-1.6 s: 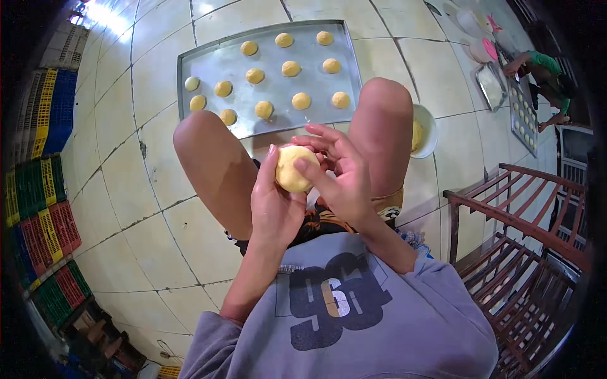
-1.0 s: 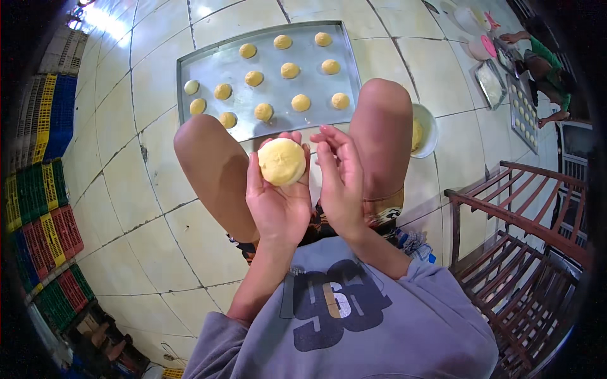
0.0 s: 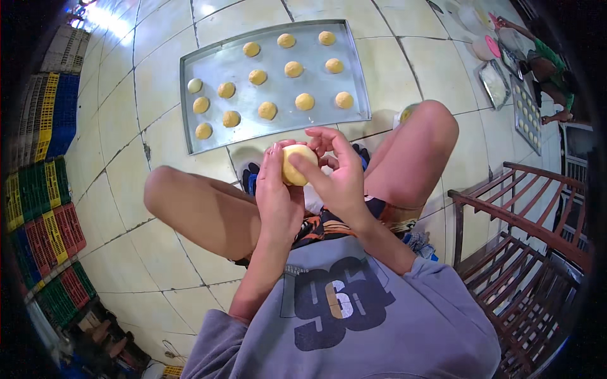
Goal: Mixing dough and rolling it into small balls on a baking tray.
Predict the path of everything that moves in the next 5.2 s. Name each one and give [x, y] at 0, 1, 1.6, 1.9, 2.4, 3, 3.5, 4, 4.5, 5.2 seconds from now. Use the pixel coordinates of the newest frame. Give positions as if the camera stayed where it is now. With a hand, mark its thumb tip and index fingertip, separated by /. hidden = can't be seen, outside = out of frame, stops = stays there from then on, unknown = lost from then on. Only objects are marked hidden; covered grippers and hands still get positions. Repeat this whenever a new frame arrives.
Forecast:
yellow-topped dough ball: [299, 165] [301, 165] [298, 167] [296, 167] [294, 166] [294, 165] [291, 167] [254, 109] [239, 64] [236, 53]
left hand: [277, 149]/[292, 142] [279, 149]/[298, 143] [278, 152]/[297, 147] [274, 152]/[293, 147] [272, 153]/[293, 148] [269, 157]/[290, 147] [272, 154]/[293, 147] [218, 134]/[205, 124] [250, 196]/[222, 160] [243, 179]/[225, 137]
right hand: [300, 155]/[309, 135] [304, 156]/[307, 137] [299, 155]/[305, 134] [305, 154]/[309, 133] [300, 157]/[304, 135] [311, 147]/[315, 129] [306, 136]/[304, 116] [267, 136]/[263, 110] [245, 75]/[244, 59] [480, 130]/[480, 124]

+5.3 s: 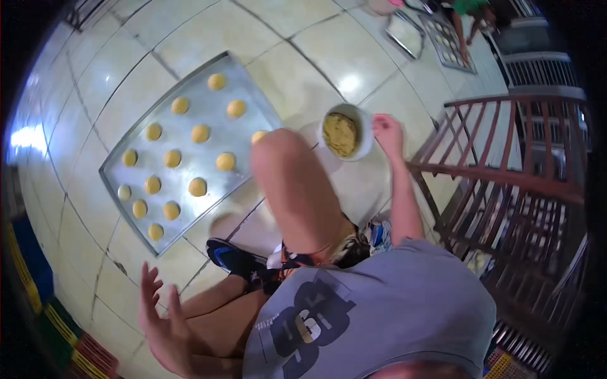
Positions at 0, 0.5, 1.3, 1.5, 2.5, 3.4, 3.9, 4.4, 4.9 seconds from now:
pale dough ball: [124, 192] [124, 192] [124, 192] [124, 192] [124, 192] [141, 176] [177, 199] [234, 270] [231, 292]
small piece of yellow dough: hidden hidden [336, 158] [242, 230] [231, 207] [282, 209] [260, 186] [254, 226] [246, 236]
left hand: [173, 289]/[148, 266] [163, 255]/[148, 236] [180, 197]/[208, 165] [189, 203]/[219, 160] [178, 242]/[178, 197] [151, 175]/[140, 180] [174, 192]/[180, 175] [213, 236]/[223, 209] [231, 240]/[220, 209]
right hand: [376, 125]/[374, 120] [341, 148]/[339, 145] [351, 155]/[340, 141] [259, 235]/[236, 221] [241, 218]/[226, 203] [283, 209]/[279, 202] [261, 199]/[257, 181] [263, 237]/[256, 212] [273, 238]/[260, 216]

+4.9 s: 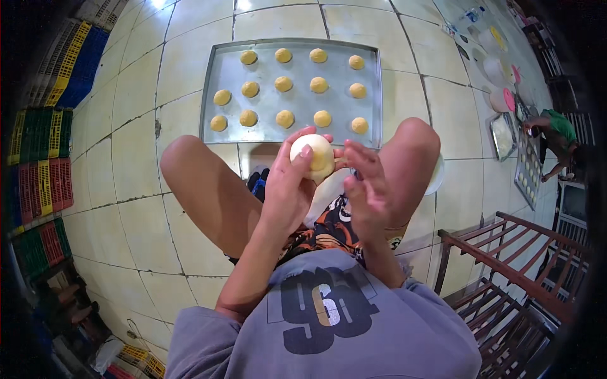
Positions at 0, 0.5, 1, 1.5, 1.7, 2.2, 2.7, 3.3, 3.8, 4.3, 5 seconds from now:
pale dough ball: [312, 156] [331, 190] [332, 206] [330, 194] [328, 191] [327, 192] [323, 180] [315, 169] [317, 169] [317, 169] [309, 166]
small piece of yellow dough: [318, 161] [323, 191] [328, 218] [322, 205] [321, 204] hidden hidden hidden hidden hidden hidden
left hand: [309, 151]/[313, 129] [333, 217]/[341, 182] [328, 235]/[340, 201] [331, 211]/[339, 185] [317, 172]/[334, 170] [306, 170]/[328, 172] [301, 162]/[318, 161] [289, 158]/[300, 148] [293, 156]/[304, 148] [295, 157]/[309, 154] [285, 154]/[301, 148]
right hand: [335, 180]/[344, 152] [323, 201]/[317, 167] [321, 192]/[313, 169] [333, 175]/[328, 156] [321, 183]/[320, 162] [325, 177]/[325, 159] [330, 167]/[332, 147] [323, 161]/[327, 141] [335, 159]/[335, 145] [318, 162]/[324, 147] [329, 158]/[333, 146]

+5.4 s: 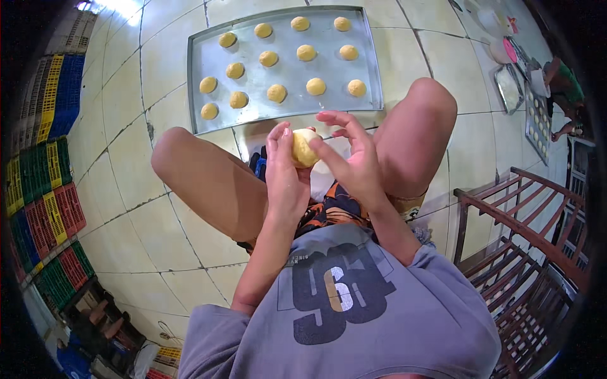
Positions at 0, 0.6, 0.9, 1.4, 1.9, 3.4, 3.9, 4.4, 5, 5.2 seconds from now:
yellow-topped dough ball: [228, 40] [228, 40] [228, 40] [228, 40] [228, 40] [228, 40] [228, 40] [228, 40] [228, 49] [218, 50]
pale dough ball: [304, 148] [304, 149] [305, 152] [298, 149] [295, 150] [298, 148] [249, 76] [213, 55] [205, 67] [196, 69]
metal baking tray with dough balls: [284, 64] [284, 64] [284, 64] [284, 64] [284, 64] [284, 64] [284, 64] [284, 64] [280, 81] [276, 80]
left hand: [285, 133]/[302, 129] [283, 136]/[300, 131] [282, 136]/[301, 130] [275, 138]/[295, 133] [270, 143]/[293, 131] [269, 121]/[294, 120] [113, 180]/[126, 152] [202, 135]/[201, 135] [198, 127]/[199, 131] [189, 124]/[190, 130]
right hand: [319, 136]/[321, 116] [306, 143]/[312, 123] [315, 128]/[316, 116] [306, 137]/[310, 120] [309, 137]/[312, 120] [307, 165]/[290, 129] [250, 90]/[247, 72] [238, 74]/[236, 54] [340, 131]/[340, 132] [332, 127]/[332, 124]

